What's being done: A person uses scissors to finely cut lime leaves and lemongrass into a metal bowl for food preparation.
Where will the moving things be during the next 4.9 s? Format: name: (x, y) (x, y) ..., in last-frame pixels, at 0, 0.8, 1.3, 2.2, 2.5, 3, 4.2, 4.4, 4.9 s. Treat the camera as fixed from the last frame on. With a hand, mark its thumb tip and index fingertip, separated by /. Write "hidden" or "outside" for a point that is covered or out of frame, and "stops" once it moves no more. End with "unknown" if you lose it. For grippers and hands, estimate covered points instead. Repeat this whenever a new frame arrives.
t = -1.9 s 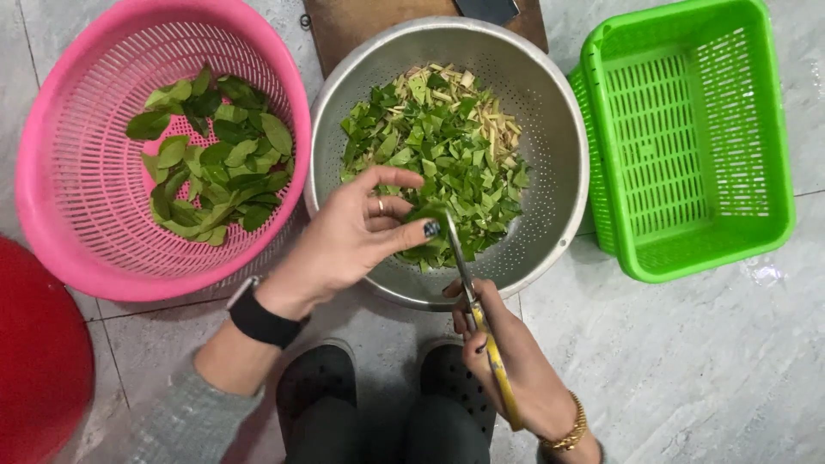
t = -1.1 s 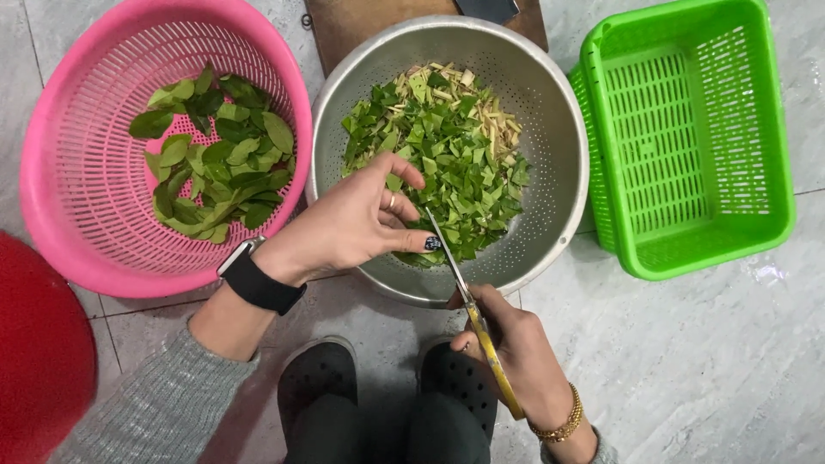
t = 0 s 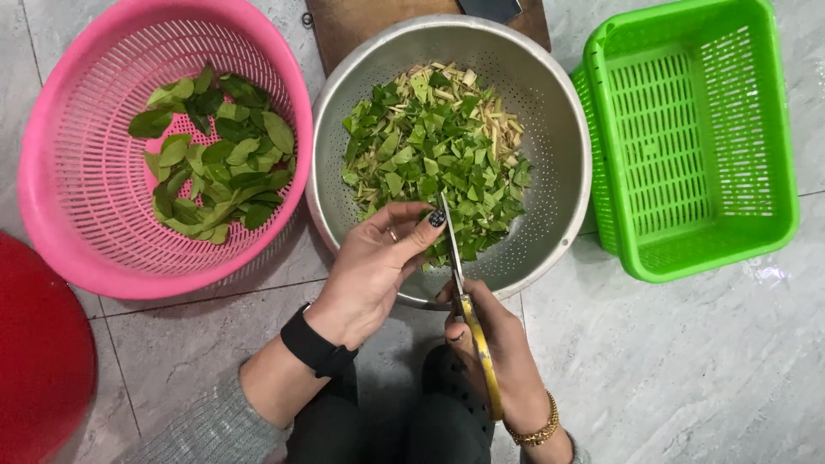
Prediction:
yellow-handled metal scissors: (464, 302) (466, 295) (474, 305) (474, 300) (461, 309) (462, 305) (490, 290) (486, 281) (486, 280)
left hand: (439, 230)/(427, 214) (441, 233)/(425, 217) (428, 230)/(413, 198) (428, 228)/(407, 198) (433, 227)/(407, 203) (436, 236)/(414, 213) (369, 216)/(360, 183) (217, 170)/(188, 141) (222, 198)/(193, 151)
right hand: (449, 324)/(441, 304) (442, 310)/(446, 301) (471, 326)/(449, 305) (458, 317)/(453, 308) (455, 325)/(442, 305) (449, 328)/(436, 312) (514, 279)/(454, 297) (511, 272)/(458, 292) (511, 257)/(457, 292)

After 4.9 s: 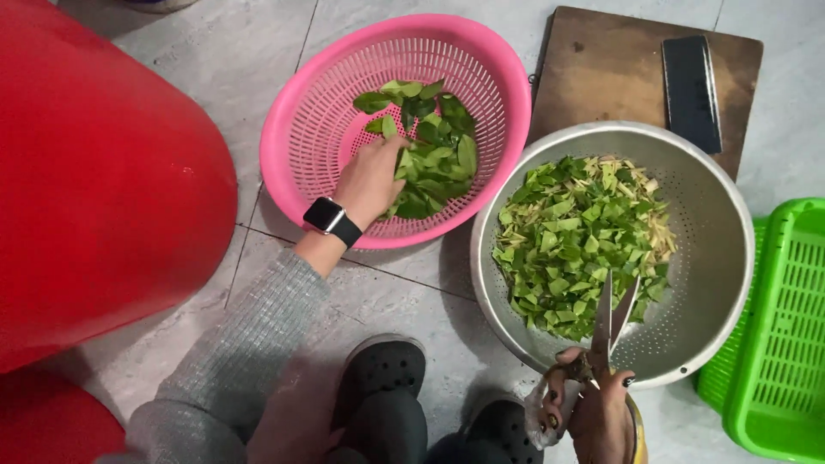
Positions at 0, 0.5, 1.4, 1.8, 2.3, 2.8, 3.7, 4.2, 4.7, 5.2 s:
yellow-handled metal scissors: (598, 366) (592, 374) (582, 376) (583, 378) (579, 376) (584, 376) (581, 376) (499, 386) (455, 330) (453, 324)
stacked bunch of whole lime leaves: hidden hidden hidden (433, 145) (417, 144) (407, 174) (408, 180) (421, 195) (407, 178) (347, 138)
left hand: (405, 186)/(405, 141) (429, 205)/(481, 113) (440, 199)/(476, 146) (442, 166)/(440, 138) (418, 155)/(401, 156) (406, 201)/(419, 159) (414, 189)/(417, 172) (424, 211)/(424, 199) (413, 185)/(417, 161) (348, 140)/(350, 124)
right hand: (636, 358)/(560, 362) (626, 361)/(554, 366) (612, 376)/(545, 368) (616, 378)/(545, 371) (614, 374)/(542, 370) (616, 376)/(546, 371) (608, 366)/(544, 370) (479, 416)/(496, 380) (451, 374)/(476, 326) (471, 252)/(477, 232)

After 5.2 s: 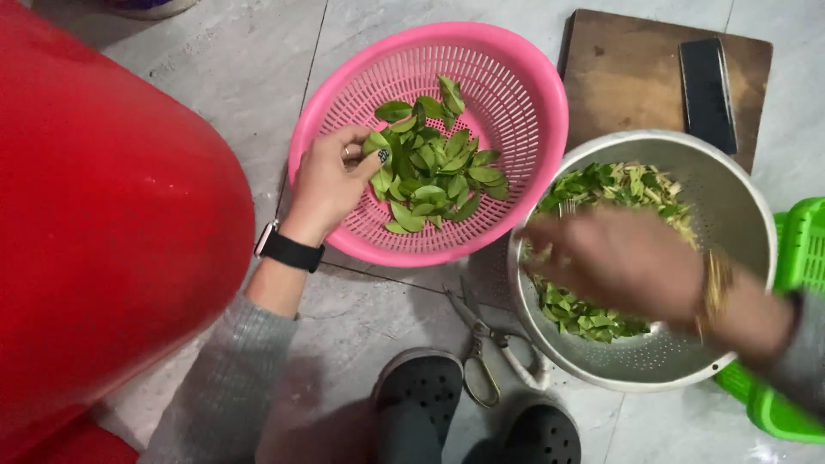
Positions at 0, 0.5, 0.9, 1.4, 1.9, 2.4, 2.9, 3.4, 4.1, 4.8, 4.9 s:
stacked bunch of whole lime leaves: (378, 155) (362, 145) (375, 153) (410, 152) (410, 159) (422, 169) (420, 168) (420, 167) (417, 162) (410, 162) (411, 162)
left hand: (380, 156)/(380, 139) (357, 146)/(356, 124) (372, 150)/(366, 132) (414, 158)/(411, 145) (410, 156)/(407, 148) (421, 161)/(417, 155) (421, 159)/(420, 152) (416, 156)/(416, 149) (420, 159)/(420, 154) stops
right hand: (518, 270)/(519, 249) (421, 218)/(426, 175) (428, 180)/(435, 166) (429, 174)/(438, 165) (444, 154)/(451, 156) (438, 165)/(453, 160) (436, 178)/(459, 172) (433, 178)/(449, 172) (437, 165)/(443, 156) (440, 167)/(450, 148) (443, 164)/(453, 141)

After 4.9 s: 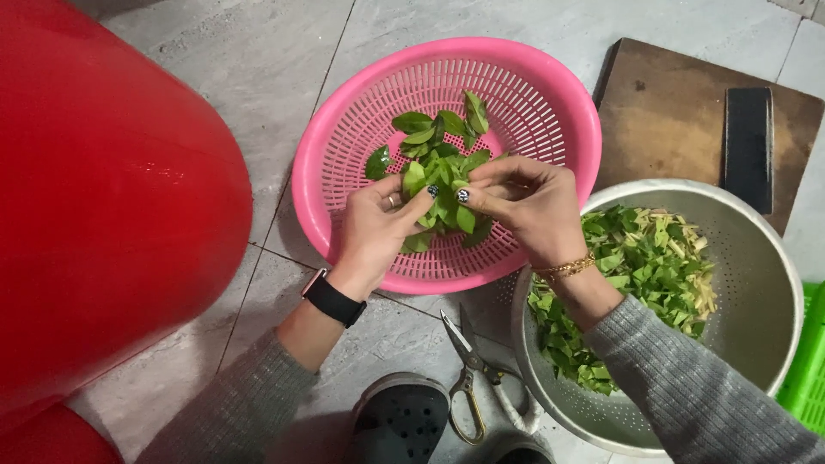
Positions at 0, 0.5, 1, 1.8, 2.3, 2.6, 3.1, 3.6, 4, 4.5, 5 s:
stacked bunch of whole lime leaves: (421, 188) (431, 195) (420, 190) (348, 168) (350, 169) (360, 164) (391, 172) (390, 178) (405, 175) (410, 173) (425, 168)
left hand: (436, 194)/(428, 181) (445, 203)/(442, 185) (433, 194)/(420, 174) (355, 171)/(337, 152) (360, 174)/(343, 156) (367, 168)/(348, 148) (398, 179)/(382, 160) (399, 178)/(390, 163) (388, 181)/(405, 168) (388, 172)/(410, 172) (419, 187)/(434, 170)
right hand: (456, 198)/(470, 172) (448, 201)/(461, 175) (453, 174)/(462, 169) (439, 109)/(438, 106) (425, 137)/(425, 129) (424, 147)/(433, 134) (407, 170)/(427, 161) (401, 195)/(416, 163) (421, 187)/(427, 171) (417, 187)/(429, 173) (426, 194)/(438, 173)

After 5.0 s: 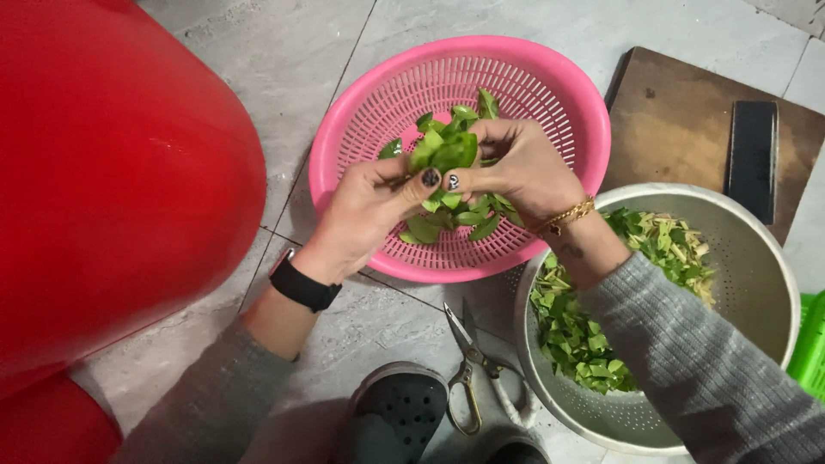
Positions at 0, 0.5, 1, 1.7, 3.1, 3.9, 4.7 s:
stacked bunch of whole lime leaves: (442, 157) (375, 121) (380, 140) (419, 155) (346, 137) (398, 172) (360, 139)
left hand: (436, 175)/(450, 160) (378, 126)/(386, 113) (383, 143)/(380, 130) (435, 166)/(428, 151) (353, 132)/(351, 124) (405, 169)/(403, 158) (360, 139)/(359, 130)
right hand: (442, 182)/(454, 164) (487, 155)/(485, 144) (478, 157)/(480, 150) (433, 179)/(440, 159) (412, 198)/(425, 190) (417, 174)/(411, 158) (423, 167)/(425, 150)

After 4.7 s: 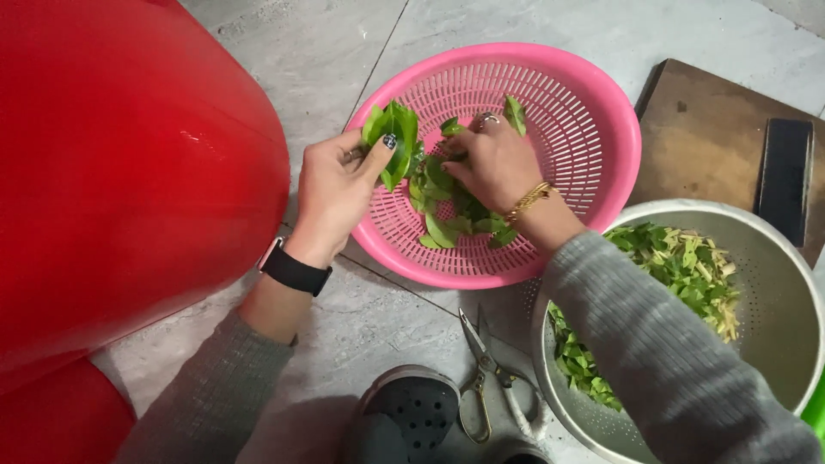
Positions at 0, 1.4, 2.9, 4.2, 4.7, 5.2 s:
stacked bunch of whole lime leaves: (391, 139) (400, 148) (423, 156) (431, 169) (428, 160) (379, 144)
left hand: (391, 139)/(390, 130) (406, 146)/(402, 136) (419, 152)/(421, 143) (438, 167)/(438, 152) (439, 164)/(436, 146) (387, 147)/(390, 134)
right hand: (449, 169)/(451, 152) (444, 198)/(438, 184) (425, 169)/(449, 146) (435, 171)/(458, 143) (436, 150)/(449, 137) (460, 377)/(467, 354)

